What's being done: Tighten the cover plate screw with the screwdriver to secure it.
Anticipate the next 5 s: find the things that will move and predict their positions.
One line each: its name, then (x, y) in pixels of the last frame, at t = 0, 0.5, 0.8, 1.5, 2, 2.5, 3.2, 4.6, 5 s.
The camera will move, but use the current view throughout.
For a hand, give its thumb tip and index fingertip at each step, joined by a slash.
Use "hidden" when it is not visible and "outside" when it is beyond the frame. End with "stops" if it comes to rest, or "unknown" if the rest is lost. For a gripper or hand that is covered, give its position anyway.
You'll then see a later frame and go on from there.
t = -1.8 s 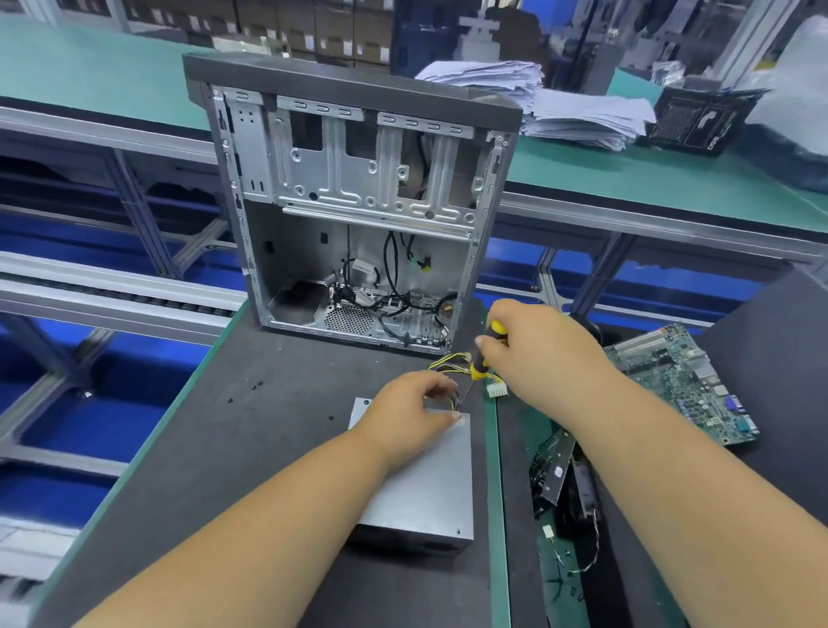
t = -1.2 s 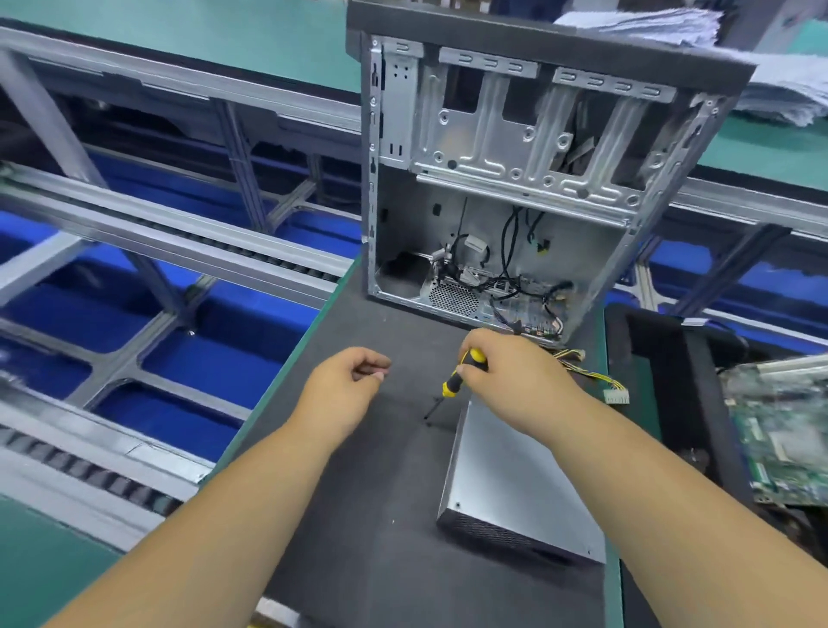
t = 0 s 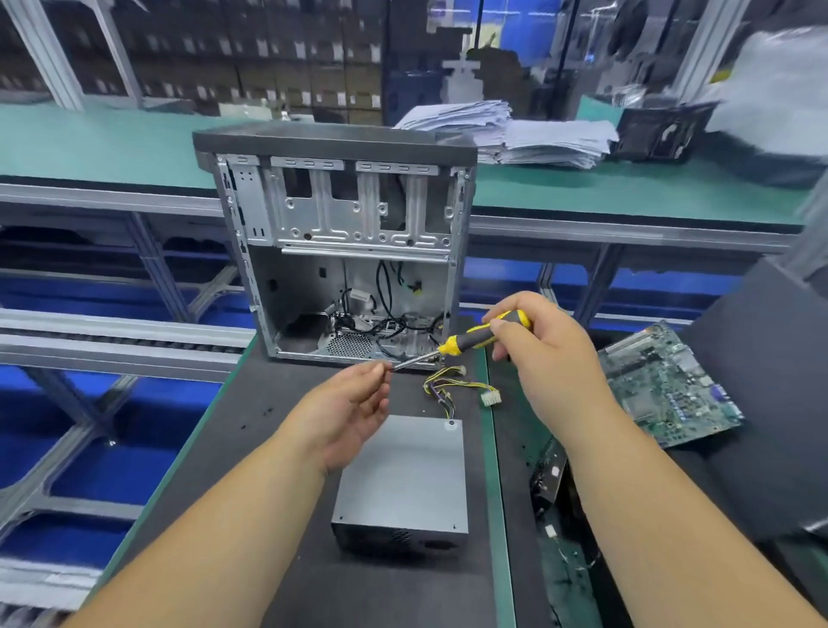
yellow and black screwdriver: (461, 343) (445, 367) (386, 379) (364, 429) (349, 477) (344, 486) (329, 477) (334, 479) (335, 487)
small black screw: (392, 369) (372, 383) (320, 393) (290, 450) (302, 516) (324, 522) stops
left hand: (384, 369)/(390, 366) (371, 381)/(378, 378) (326, 393)/(338, 390) (303, 457)/(295, 447) (325, 550)/(340, 480) (344, 526)/(344, 515) stops
right hand: (500, 321)/(487, 324) (489, 352)/(471, 353) (434, 366)/(414, 365) (394, 405)/(397, 411) (366, 455)/(371, 457) (356, 461)/(363, 458) (320, 429)/(344, 433) (323, 426)/(358, 420) (308, 437)/(364, 411)

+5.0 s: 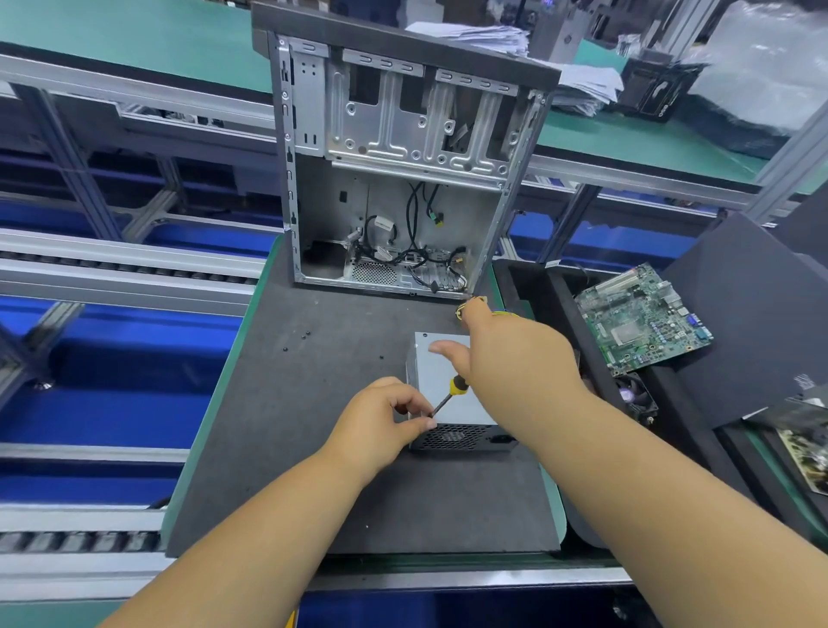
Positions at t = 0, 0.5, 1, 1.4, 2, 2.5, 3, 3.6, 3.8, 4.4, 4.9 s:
yellow and black screwdriver: (459, 383) (459, 377) (450, 373) (454, 377) (457, 377) (462, 377) (457, 377) (443, 376) (450, 379) (407, 310) (400, 329)
left hand: (434, 422)/(431, 417) (433, 422)/(431, 416) (435, 424)/(431, 418) (436, 423)/(433, 418) (434, 424)/(432, 418) (435, 424)/(432, 415) (434, 423)/(433, 416) (435, 425)/(432, 417) (436, 423)/(435, 416) (348, 381)/(363, 358) (312, 373)/(329, 358)
right hand: (436, 340)/(475, 319) (458, 353)/(458, 341) (449, 343)/(448, 343) (450, 350)/(451, 340) (445, 334)/(471, 339) (467, 354)/(466, 348) (445, 348)/(461, 348) (434, 357)/(444, 346) (465, 360)/(461, 352) (418, 295)/(421, 295) (407, 316)/(407, 313)

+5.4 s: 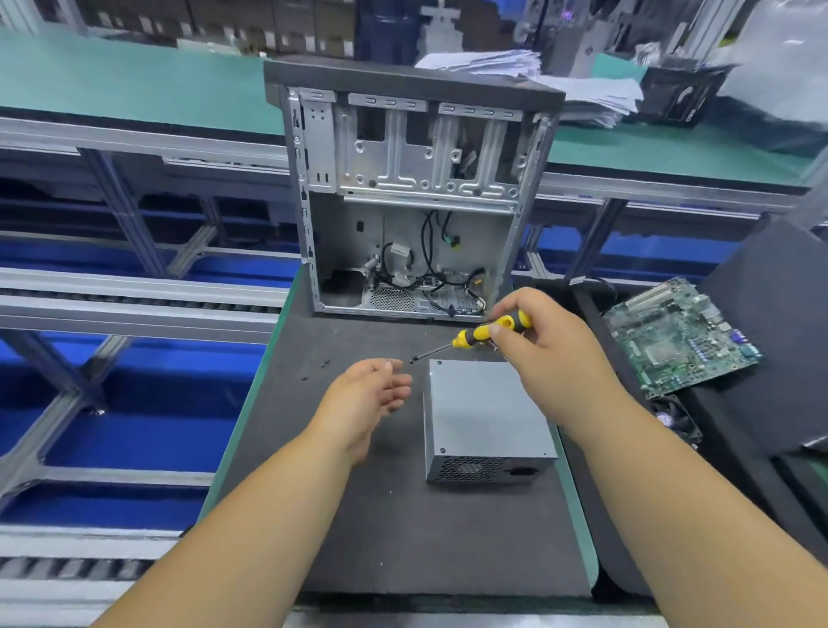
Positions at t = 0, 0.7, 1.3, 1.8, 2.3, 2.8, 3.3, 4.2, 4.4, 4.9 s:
yellow and black screwdriver: (470, 338) (743, 396) (761, 410) (676, 417) (620, 426) (602, 424) (590, 422) (588, 407) (593, 414) (592, 416)
small black screw: (413, 360) (625, 405) (653, 426) (627, 454) (568, 457) stops
left hand: (386, 368)/(400, 368) (575, 405)/(585, 397) (610, 419)/(611, 414) (542, 427)/(546, 397) (558, 460)/(559, 441) (550, 452)/(553, 450) (556, 459)/(560, 454) (549, 455)/(557, 455) stops
right hand: (492, 325)/(490, 322) (772, 384)/(782, 386) (794, 390)/(799, 399) (698, 393)/(704, 402) (628, 403)/(636, 409) (579, 376)/(637, 393) (568, 369)/(591, 367) (591, 387)/(578, 384) (573, 368)/(622, 379) (580, 370)/(603, 376)

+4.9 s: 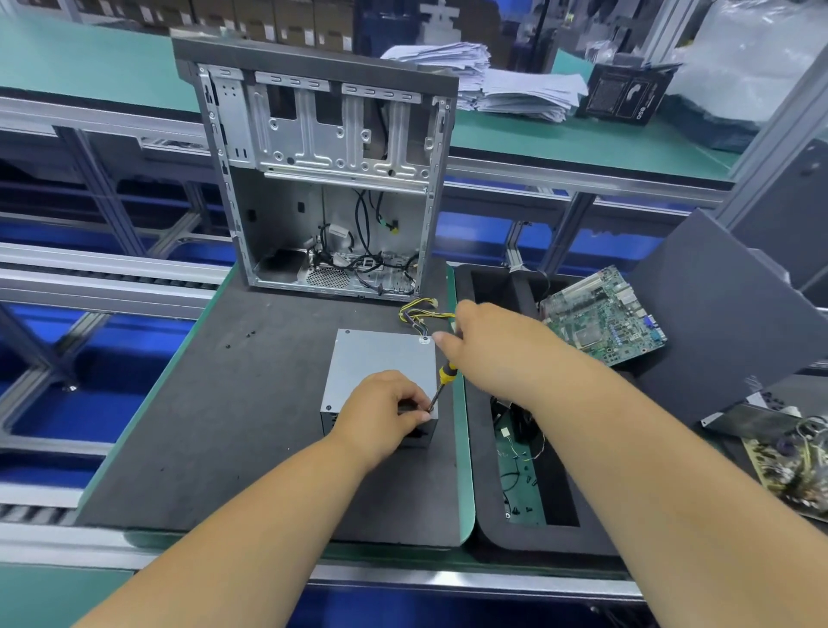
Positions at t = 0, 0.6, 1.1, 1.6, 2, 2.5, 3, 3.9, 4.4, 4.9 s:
yellow and black screwdriver: (448, 373) (449, 381) (448, 374) (443, 374) (450, 375) (441, 381) (446, 374) (443, 372) (447, 370) (288, 347)
left hand: (427, 415)/(430, 413) (426, 416)/(431, 410) (427, 415)/(430, 412) (426, 416)/(430, 412) (427, 415)/(431, 410) (426, 416)/(429, 413) (425, 420)/(429, 411) (436, 416)/(431, 412) (434, 407)/(433, 394) (268, 337)/(286, 348)
right hand: (438, 330)/(463, 337) (440, 325)/(454, 322) (448, 339)/(459, 337) (438, 342)/(442, 326) (428, 339)/(452, 318) (423, 330)/(446, 325) (442, 343)/(443, 327) (448, 348)/(448, 338) (443, 338)/(460, 334) (295, 373)/(315, 357)

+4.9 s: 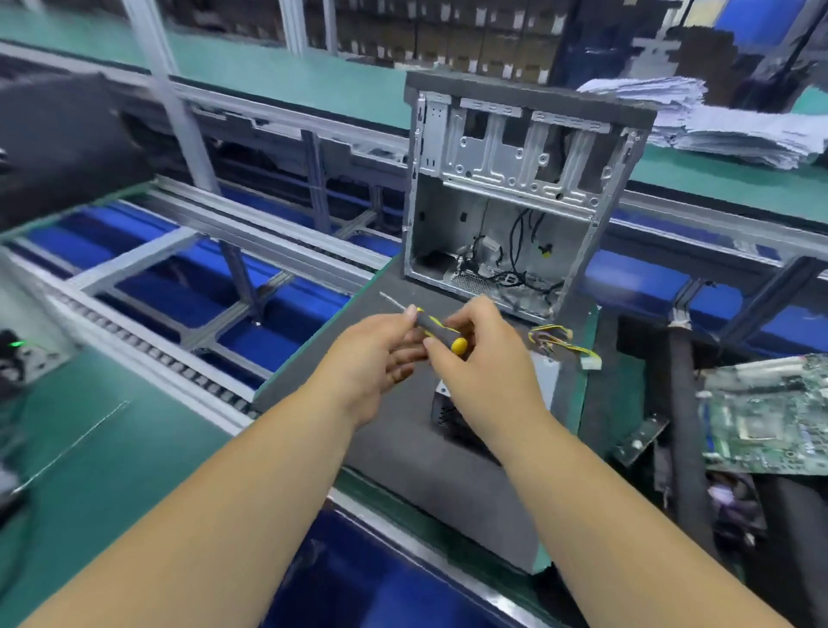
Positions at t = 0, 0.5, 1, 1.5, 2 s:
yellow and black screwdriver: (427, 321) (159, 425) (147, 461) (144, 469) (144, 469)
left hand: (415, 308)/(425, 321) (157, 426)/(161, 423) (124, 473)/(137, 466) (221, 431)/(234, 406) (261, 490)/(279, 477)
right hand: (428, 342)/(448, 333) (233, 383)/(241, 361) (232, 356)/(232, 345) (291, 323)/(288, 315) (467, 327)/(453, 314)

